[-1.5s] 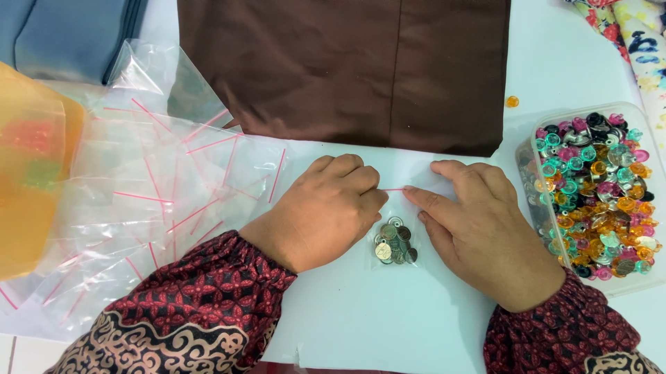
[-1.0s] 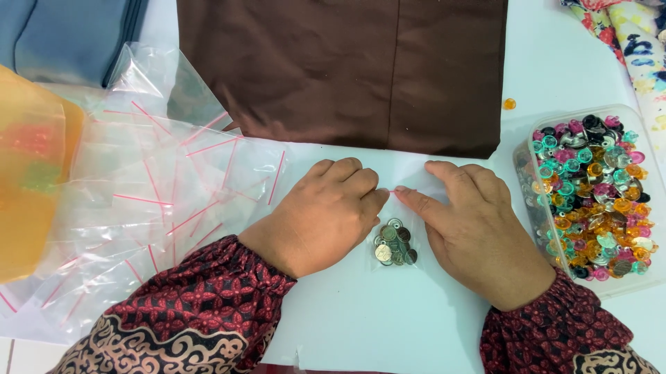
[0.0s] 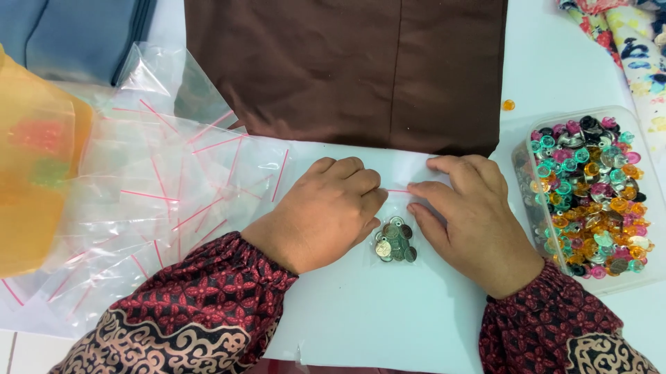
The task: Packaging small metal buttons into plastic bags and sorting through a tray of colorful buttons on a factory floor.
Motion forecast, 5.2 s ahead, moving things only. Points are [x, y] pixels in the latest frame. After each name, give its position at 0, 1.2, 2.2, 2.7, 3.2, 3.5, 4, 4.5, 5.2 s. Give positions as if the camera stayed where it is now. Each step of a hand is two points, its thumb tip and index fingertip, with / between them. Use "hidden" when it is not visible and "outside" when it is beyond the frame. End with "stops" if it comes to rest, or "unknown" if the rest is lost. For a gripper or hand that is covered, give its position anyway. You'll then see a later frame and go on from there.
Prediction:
small zip bag of metal buttons: [395, 229] [416, 205] [401, 206] [404, 191] [405, 182] [405, 184] [403, 183] [412, 179] [421, 194]
left hand: [375, 221]/[374, 200] [405, 202]/[419, 210] [389, 184]/[408, 193] [405, 213]/[411, 182] [399, 224]/[409, 183] [397, 222]/[410, 182] [395, 225]/[409, 179] [389, 215]/[404, 173] [394, 234]/[416, 188]
right hand: [414, 206]/[412, 190] [453, 209]/[465, 187] [419, 221]/[418, 224] [423, 213]/[419, 215] [420, 218]/[424, 195] [409, 233]/[419, 189] [417, 226]/[423, 185] [422, 221]/[427, 182] [421, 221]/[421, 195]

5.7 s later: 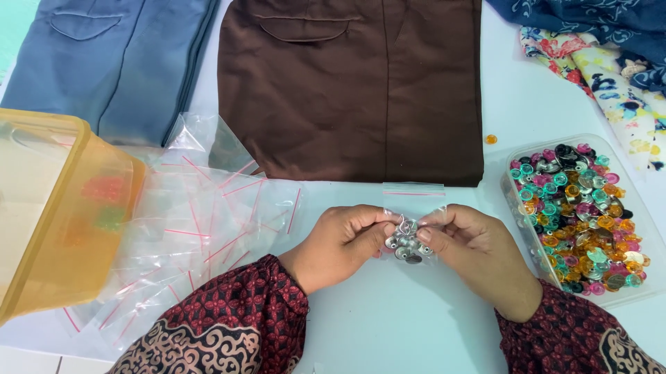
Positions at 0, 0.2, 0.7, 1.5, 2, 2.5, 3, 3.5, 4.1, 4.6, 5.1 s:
small zip bag of metal buttons: [412, 224] [412, 227] [416, 242] [409, 246] [408, 245] [407, 245] [440, 243] [409, 246] [14, 267] [12, 182] [36, 188]
left hand: [391, 229]/[404, 226] [390, 231]/[406, 219] [393, 245]/[419, 217] [400, 236]/[395, 253] [390, 230]/[404, 230] [391, 232]/[399, 237] [398, 250]/[404, 255] [377, 254]/[378, 259] outside outside [89, 206]/[104, 207]
right hand: [421, 234]/[418, 230] [422, 229]/[414, 228] [427, 226]/[422, 227] [422, 233]/[420, 229] [428, 228]/[427, 223] [432, 231]/[430, 228] [481, 209]/[476, 212] unknown

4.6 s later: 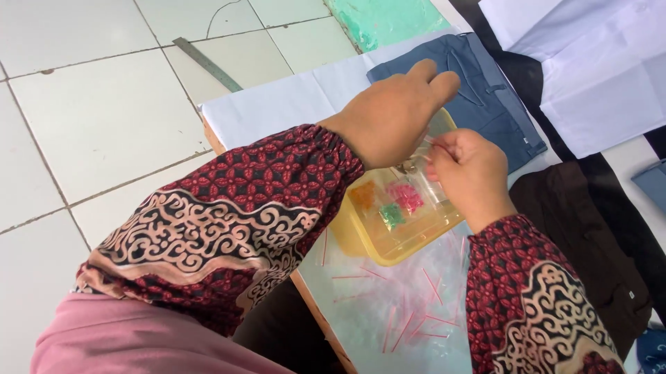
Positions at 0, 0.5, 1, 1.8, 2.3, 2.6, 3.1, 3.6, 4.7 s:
small zip bag of metal buttons: [418, 158] [409, 164] [401, 169] [533, 257] hidden hidden hidden hidden hidden
left hand: [418, 125]/[438, 102] [385, 183]/[376, 183] [381, 185]/[372, 182] outside outside outside outside outside outside
right hand: [438, 152]/[433, 147] [399, 179]/[396, 171] [417, 172]/[402, 162] outside outside outside outside outside outside

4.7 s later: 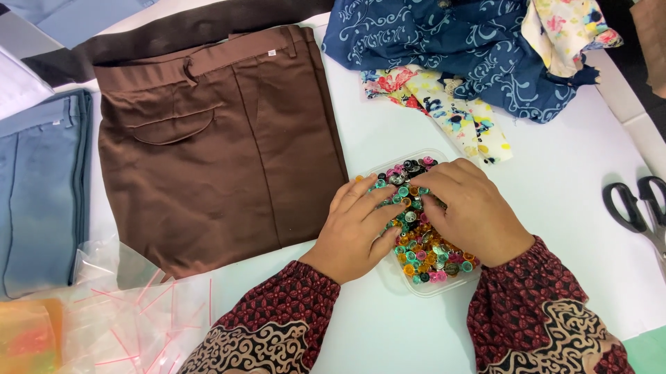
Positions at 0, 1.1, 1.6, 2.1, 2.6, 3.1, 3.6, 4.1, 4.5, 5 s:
left hand: [398, 227]/[404, 206] [398, 230]/[400, 230] [330, 310]/[328, 312] [318, 319]/[313, 316] [348, 251]/[348, 241] [379, 210]/[376, 200] [374, 202]/[379, 200] [317, 291]/[318, 292] [303, 301]/[302, 310] [326, 283]/[325, 277]
right hand: [425, 195]/[412, 184] [433, 205]/[423, 204] [352, 319]/[362, 323] [329, 327]/[333, 327] [396, 216]/[392, 208] [404, 197]/[384, 191] [403, 193]/[392, 190] [344, 316]/[332, 306] [334, 314]/[328, 311] [357, 287]/[353, 282]

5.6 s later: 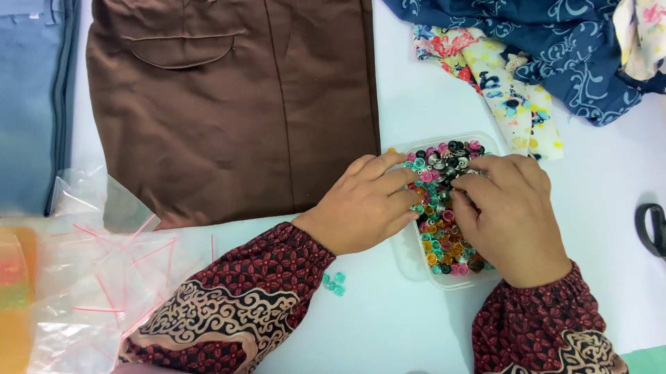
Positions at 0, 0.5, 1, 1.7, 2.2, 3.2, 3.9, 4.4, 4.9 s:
translucent teal button: hidden hidden hidden hidden hidden hidden hidden [311, 259] [321, 270]
left hand: [416, 212]/[416, 200] [411, 210]/[413, 197] [413, 207]/[418, 201] [410, 208]/[414, 209] [410, 209]/[414, 210] [413, 211]/[416, 210] [412, 211]/[411, 211] [312, 266]/[308, 259] [314, 274]/[316, 265]
right hand: [454, 190]/[454, 185] [436, 190]/[428, 175] [417, 207]/[421, 202] [462, 193]/[447, 183] [457, 198]/[449, 186] [461, 202]/[448, 192] [454, 204]/[453, 204] [335, 282]/[333, 274] [326, 275]/[322, 263]

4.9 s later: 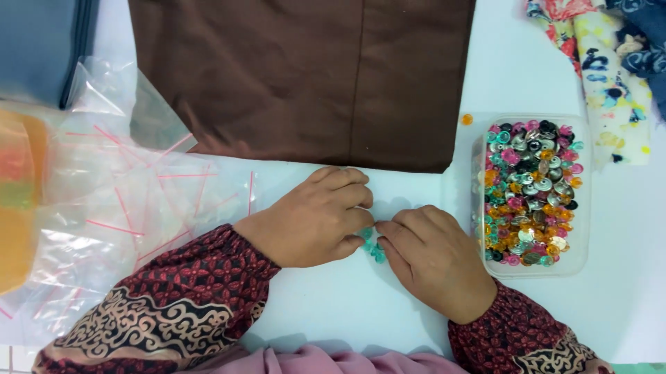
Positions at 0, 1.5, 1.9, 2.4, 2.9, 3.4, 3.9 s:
translucent teal button: [367, 233] [399, 220] [399, 220] [399, 220] hidden hidden hidden
left hand: [363, 236]/[366, 227] [500, 146]/[494, 155] [499, 148]/[495, 156] [492, 159]/[502, 158] [495, 161]/[499, 165] [500, 161]/[503, 165] [522, 191]/[522, 195]
right hand: [380, 241]/[377, 227] [530, 176]/[521, 170] [535, 185]/[520, 171] [522, 185]/[517, 174] [543, 173]/[533, 165] [522, 175]/[517, 168] [541, 187]/[543, 186]

